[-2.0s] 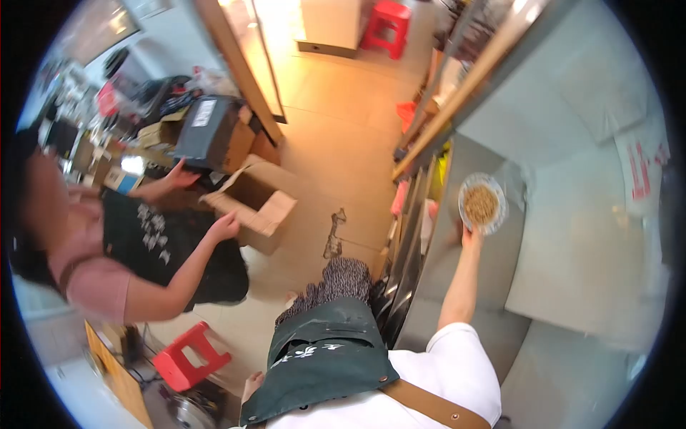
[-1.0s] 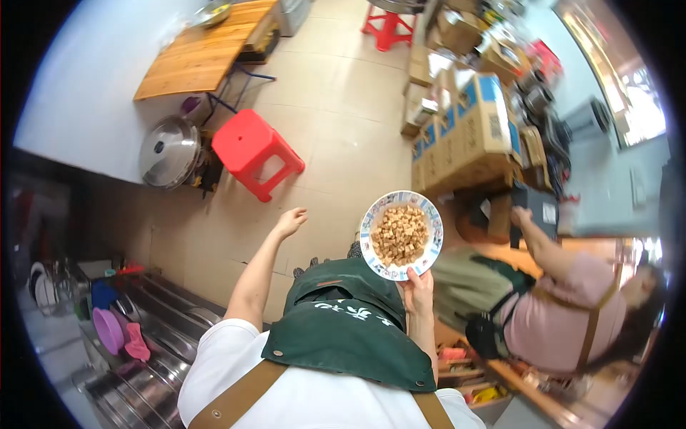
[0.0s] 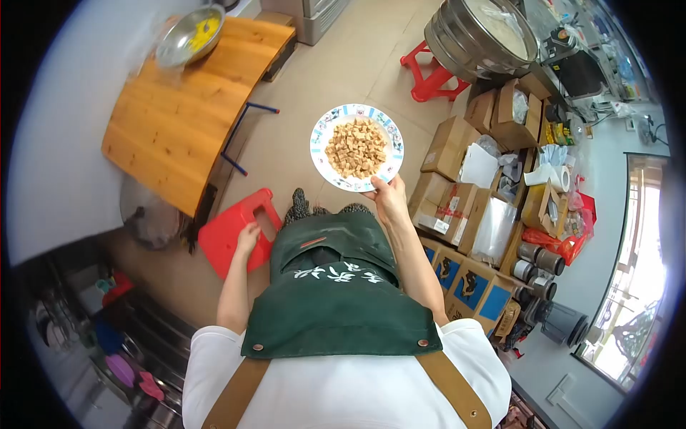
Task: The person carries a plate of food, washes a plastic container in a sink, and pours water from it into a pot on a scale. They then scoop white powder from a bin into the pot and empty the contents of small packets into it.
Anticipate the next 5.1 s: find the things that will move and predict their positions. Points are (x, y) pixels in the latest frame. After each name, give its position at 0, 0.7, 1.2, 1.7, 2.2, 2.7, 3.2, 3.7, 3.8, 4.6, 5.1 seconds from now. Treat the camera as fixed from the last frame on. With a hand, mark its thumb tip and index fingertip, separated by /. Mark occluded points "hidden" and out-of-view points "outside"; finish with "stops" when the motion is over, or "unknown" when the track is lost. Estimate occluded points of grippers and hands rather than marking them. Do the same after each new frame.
patterned plate of diced food: (357, 148) outside outside outside outside outside outside stops
left hand: (259, 227)/(258, 223) (301, 99)/(300, 103) outside outside outside outside outside outside outside outside outside
right hand: (373, 178)/(375, 164) outside outside outside outside outside outside outside outside outside outside

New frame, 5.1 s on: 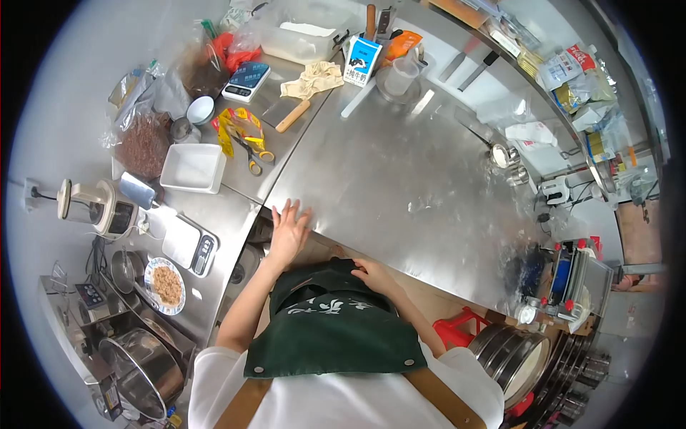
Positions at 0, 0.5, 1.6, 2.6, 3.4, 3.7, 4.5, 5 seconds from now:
bunch of pale dough scraps: (313, 80) (313, 80) (433, 273) (343, 132) (295, 73) stops
left hand: (307, 230)/(308, 209) (327, 118)/(322, 88) (435, 261)/(445, 256) (338, 125)/(337, 118) (341, 103)/(354, 81) (333, 121)/(341, 98) (296, 252)/(299, 246) (315, 217)/(315, 215)
right hand: (353, 272)/(353, 260) (392, 255)/(397, 249) (473, 292)/(464, 278) (385, 261)/(383, 253) (381, 227)/(381, 224) (382, 212)/(381, 208) (409, 256)/(396, 255) (432, 216)/(435, 215)

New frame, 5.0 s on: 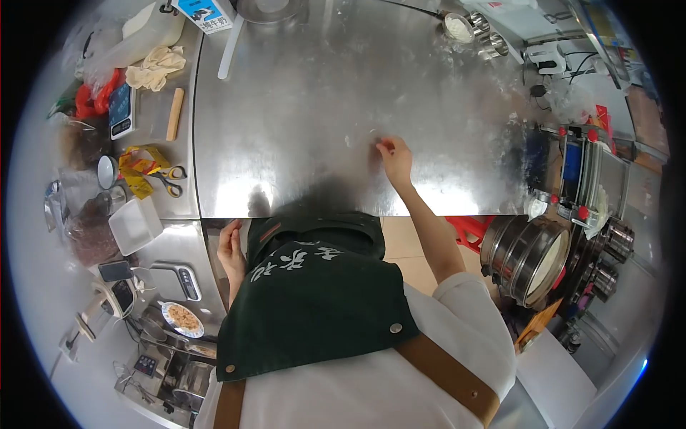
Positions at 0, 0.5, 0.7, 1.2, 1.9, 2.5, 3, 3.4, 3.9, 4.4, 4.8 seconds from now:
left hand: (235, 230)/(237, 223) (233, 232)/(236, 223) (234, 229)/(237, 222) (242, 187)/(249, 183) (319, 293)/(322, 286) (309, 308)/(312, 301) (309, 310)/(312, 303) (309, 310)/(312, 305) (297, 304)/(299, 298) (286, 294)/(289, 289) (221, 237)/(224, 230)
right hand: (380, 145)/(384, 141) (372, 129)/(376, 129) (380, 136)/(382, 136) (395, 297)/(395, 296) (368, 373)/(369, 373) (371, 379)/(371, 377) (373, 378)/(372, 379) (374, 377)/(372, 378) (376, 376)/(374, 376) (374, 340)/(376, 338) (410, 255)/(415, 252)

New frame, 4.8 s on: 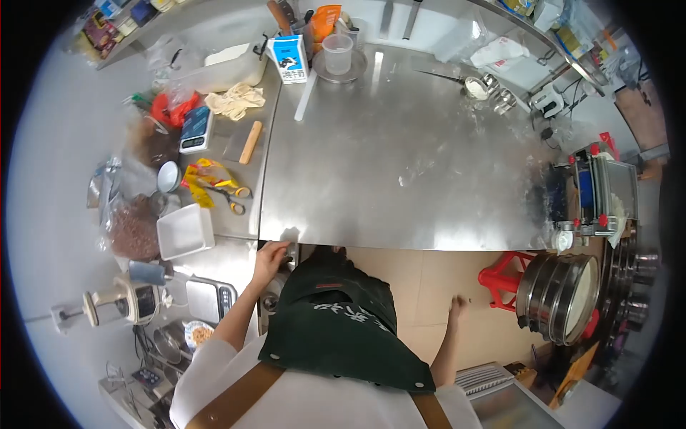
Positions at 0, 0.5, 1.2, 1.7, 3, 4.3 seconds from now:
small steel saucepan with whisk: (170, 342) (170, 342) (170, 342) (170, 342) (185, 311) (202, 298)
silver digital kitchen scale: (211, 299) (211, 299) (211, 299) (211, 299) (211, 299) (230, 298)
left hand: (283, 249)/(287, 243) (284, 248)/(286, 244) (283, 277)/(271, 275) (217, 308)/(186, 299) (217, 346)/(199, 339) (242, 321)/(231, 321)
right hand: (453, 297)/(458, 294) (460, 148)/(458, 149) (348, 108)/(344, 111) (217, 220)/(219, 221) (225, 285)/(216, 283) (237, 291)/(231, 273)

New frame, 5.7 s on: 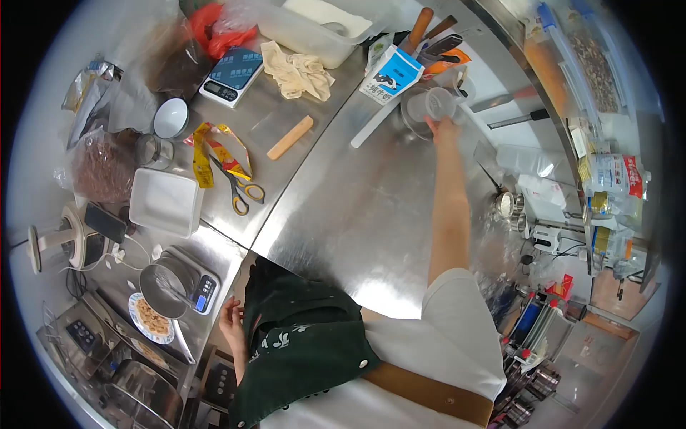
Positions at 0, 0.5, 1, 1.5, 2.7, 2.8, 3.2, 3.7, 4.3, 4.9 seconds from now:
clear plastic measuring cup: (432, 106) (415, 155) (254, 314) (226, 317) (174, 278) (172, 278) (169, 278) (167, 278) (161, 285) (288, 326)
left hand: (235, 307)/(234, 299) (251, 308)/(243, 290) (264, 343)/(221, 309) (240, 348)/(215, 318) (229, 345)/(218, 339) (230, 351)/(219, 346) (232, 359)/(224, 354) (233, 358)/(226, 354) (233, 362)/(226, 357) (237, 353)/(233, 349)
right hand: (445, 113)/(438, 113) (439, 175)/(430, 170) (270, 316)/(262, 304) (232, 347)/(212, 311) (188, 298)/(150, 277) (186, 296)/(148, 278) (184, 295)/(144, 280) (181, 295)/(140, 284) (170, 292)/(136, 299) (280, 349)/(300, 311)

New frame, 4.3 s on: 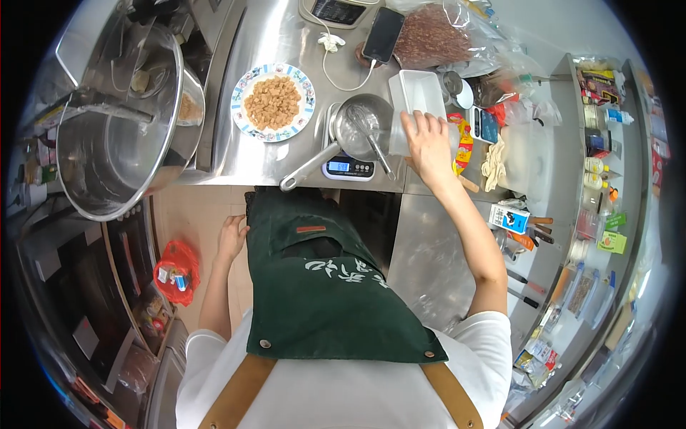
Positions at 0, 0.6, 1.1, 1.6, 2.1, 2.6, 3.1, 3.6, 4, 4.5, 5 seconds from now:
clear plastic measuring cup: (401, 134) (432, 265) (284, 402) (253, 424) outside outside outside outside outside outside outside
left hand: (246, 228)/(243, 216) (237, 223)/(236, 215) (302, 287)/(303, 280) (294, 389)/(298, 384) outside outside outside outside outside outside outside
right hand: (413, 152)/(406, 111) (419, 272)/(446, 262) (286, 404)/(285, 404) (255, 427)/(248, 425) outside outside outside outside outside outside outside

